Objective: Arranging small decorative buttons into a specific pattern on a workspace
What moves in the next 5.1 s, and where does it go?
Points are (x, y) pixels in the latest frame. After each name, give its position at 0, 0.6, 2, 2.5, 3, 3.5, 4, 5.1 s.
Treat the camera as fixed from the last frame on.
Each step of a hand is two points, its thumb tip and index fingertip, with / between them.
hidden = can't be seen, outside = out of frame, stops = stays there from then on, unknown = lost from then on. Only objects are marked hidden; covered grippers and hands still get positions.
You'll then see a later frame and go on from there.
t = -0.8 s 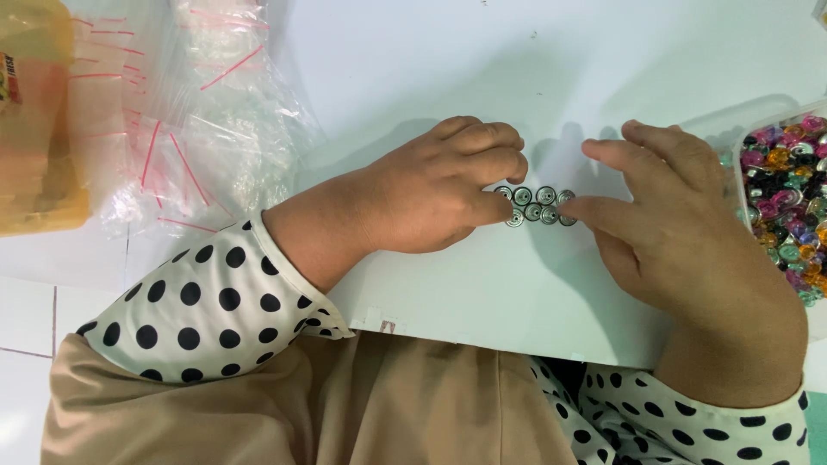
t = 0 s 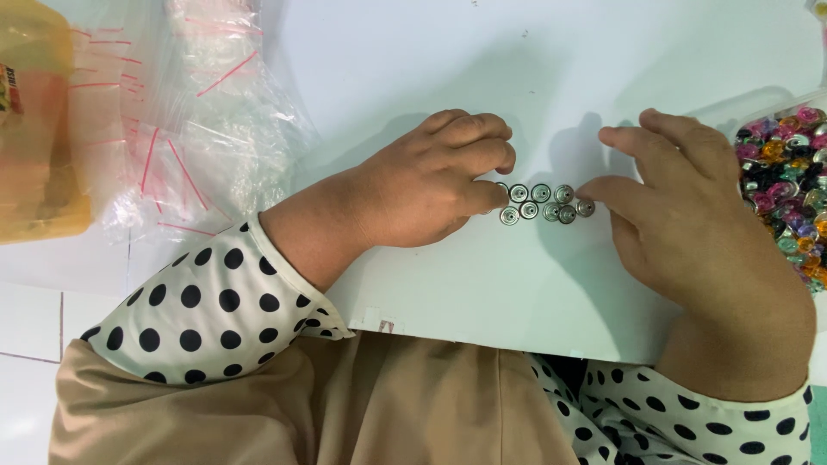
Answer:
left hand: (477, 177)/(491, 199) (479, 180)/(474, 202) (488, 190)/(500, 222) (483, 181)/(479, 219) (481, 163)/(520, 171) (468, 163)/(494, 179) (456, 159)/(485, 175) (438, 198)/(452, 161)
right hand: (627, 189)/(593, 193) (638, 197)/(598, 205) (575, 208)/(545, 212) (596, 193)/(567, 190) (631, 185)/(589, 182) (584, 201)/(548, 191) (616, 188)/(566, 166) (622, 170)/(589, 148)

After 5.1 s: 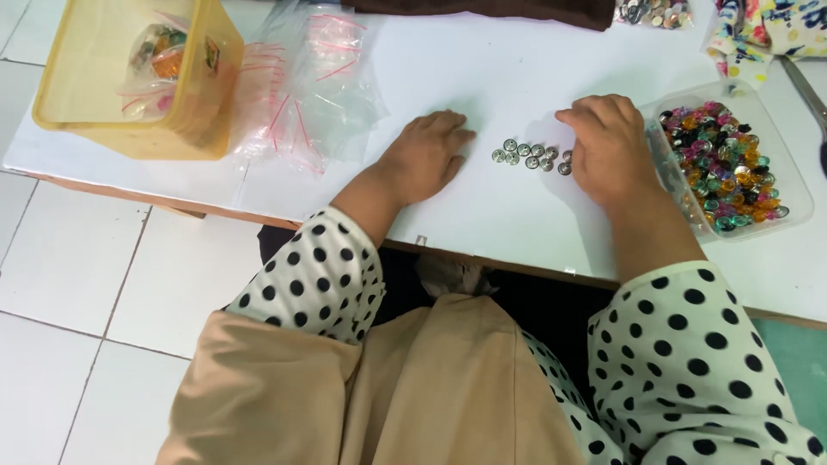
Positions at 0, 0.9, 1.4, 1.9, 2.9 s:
left hand: (460, 159)/(470, 137) (439, 216)/(441, 189) (440, 217)/(440, 191) (438, 218)/(441, 190) (408, 252)/(420, 225)
right hand: (584, 136)/(560, 120) (580, 161)/(570, 151) (586, 161)/(570, 146) (594, 164)/(578, 146) (336, 175)/(313, 161)

